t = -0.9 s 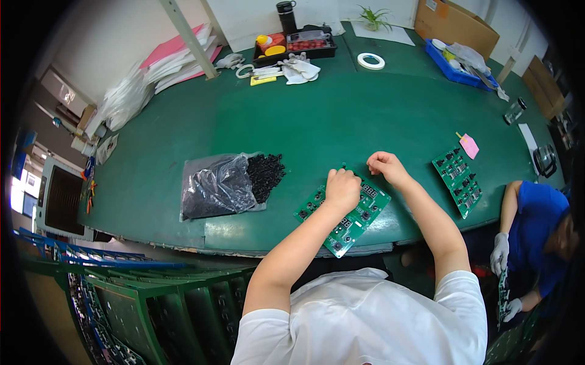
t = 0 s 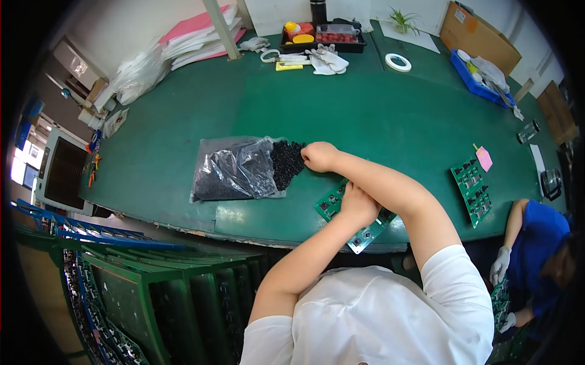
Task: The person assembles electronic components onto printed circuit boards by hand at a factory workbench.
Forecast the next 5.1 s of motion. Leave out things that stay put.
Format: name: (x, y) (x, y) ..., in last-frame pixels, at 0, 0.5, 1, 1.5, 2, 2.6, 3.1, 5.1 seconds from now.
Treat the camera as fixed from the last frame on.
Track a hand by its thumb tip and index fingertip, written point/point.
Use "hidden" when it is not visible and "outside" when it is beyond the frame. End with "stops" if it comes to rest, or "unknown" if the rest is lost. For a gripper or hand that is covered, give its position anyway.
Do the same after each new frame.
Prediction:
left hand: (379, 198)/(379, 179) (289, 175)/(286, 172) (288, 172)/(289, 171) (338, 205)/(341, 202) (372, 242)/(375, 239) (375, 240)/(374, 237) (366, 248)/(370, 239) (395, 209)/(395, 208)
right hand: (307, 163)/(307, 162) (382, 174)/(382, 173) (390, 196)/(389, 193) (389, 194)/(389, 193) (311, 179)/(311, 178) (319, 189)/(319, 188) (385, 194)/(384, 191) (405, 192)/(406, 192)

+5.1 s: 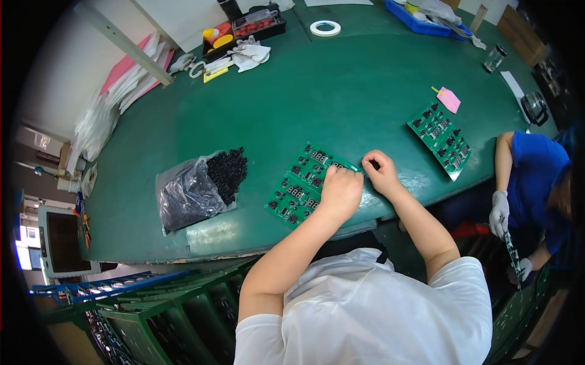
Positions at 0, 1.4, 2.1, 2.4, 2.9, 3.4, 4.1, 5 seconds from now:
green circuit board panel with digit displays: (312, 185) (312, 185) (312, 185) (312, 185) (312, 185) (312, 185) (322, 193) (127, 284)
left hand: (355, 186)/(354, 185) (356, 190)/(355, 191) (284, 218)/(277, 215) (291, 218)/(287, 217) (291, 219)/(289, 217) (292, 218)/(289, 216) (301, 215)/(295, 219) (145, 305)/(155, 312)
right hand: (364, 163)/(365, 163) (367, 171)/(369, 173) (361, 196)/(358, 188) (346, 230)/(335, 216) (345, 200)/(344, 176) (330, 198)/(327, 171) (357, 147)/(348, 135) (372, 127)/(365, 126)

